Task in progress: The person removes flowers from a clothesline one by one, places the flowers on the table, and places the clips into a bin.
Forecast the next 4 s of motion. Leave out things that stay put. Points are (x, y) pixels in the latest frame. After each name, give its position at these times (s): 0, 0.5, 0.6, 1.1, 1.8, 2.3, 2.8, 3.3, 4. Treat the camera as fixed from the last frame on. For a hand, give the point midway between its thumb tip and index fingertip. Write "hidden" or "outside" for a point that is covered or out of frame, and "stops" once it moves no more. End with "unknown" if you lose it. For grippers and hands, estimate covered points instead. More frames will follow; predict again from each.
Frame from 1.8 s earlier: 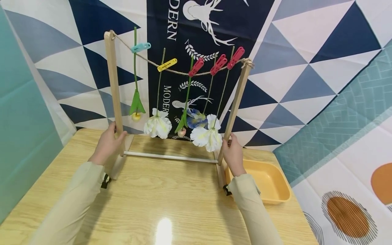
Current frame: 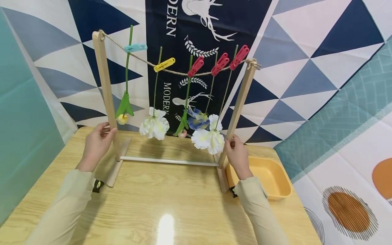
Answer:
yellow tulip: (127, 85) (127, 85) (127, 85) (127, 85) (127, 85) (121, 82) stops
light blue clothespin: (135, 48) (135, 48) (135, 48) (135, 48) (135, 48) (127, 47) stops
left hand: (119, 124) (113, 102) (115, 103) (125, 96) (134, 78) (136, 67) (137, 70) (136, 73) (136, 67)
right hand: (234, 137) (247, 124) (246, 123) (216, 115) (175, 70) (148, 45) (145, 52) stops

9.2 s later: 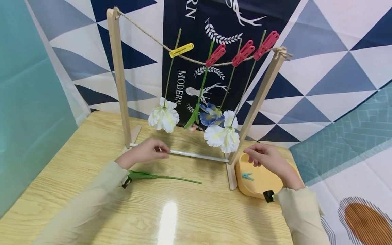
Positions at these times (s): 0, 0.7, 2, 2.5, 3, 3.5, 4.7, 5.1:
white iris flower: (165, 106) (165, 106) (165, 105) (165, 105) (164, 109) (161, 110) (144, 113) (141, 114)
yellow clothespin: (181, 50) (181, 50) (181, 52) (180, 52) (179, 53) (178, 55) (179, 50) (184, 40)
left hand: (176, 155) (168, 103) (175, 86) (176, 83) (177, 81) (175, 83) (164, 81) (160, 83)
right hand: (251, 152) (231, 109) (196, 50) (196, 47) (193, 48) (191, 51) (194, 44) (198, 35)

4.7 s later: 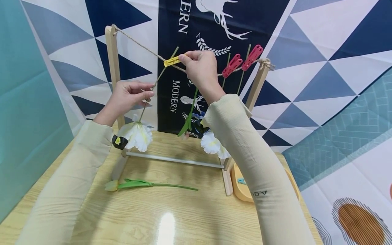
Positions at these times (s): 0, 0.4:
yellow clothespin: (173, 61) (177, 52)
right hand: (186, 56) (190, 48)

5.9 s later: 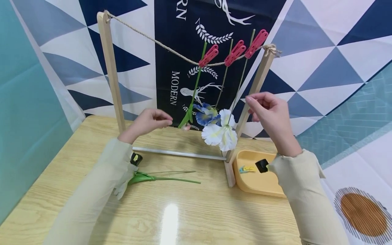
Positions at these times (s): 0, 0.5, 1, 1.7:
left hand: (178, 122) (193, 96) (200, 94) (204, 87)
right hand: (253, 99) (238, 61) (224, 48) (218, 50)

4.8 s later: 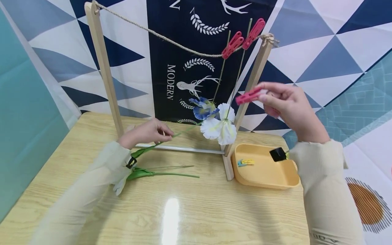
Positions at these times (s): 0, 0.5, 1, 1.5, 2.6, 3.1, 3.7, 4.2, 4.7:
pale pink tulip: (156, 145) (153, 163) (150, 166) (151, 167) (151, 167) (152, 171) stops
red clothespin: (249, 97) (264, 129) (257, 151) (252, 160) (252, 168) stops
left hand: (179, 139) (177, 161) (176, 166) (176, 168) (174, 166) (179, 143) (197, 104) (216, 83) (229, 83)
right hand: (263, 94) (278, 129) (270, 150) (263, 161) (267, 154) (277, 124) (276, 84) (252, 37) (243, 40)

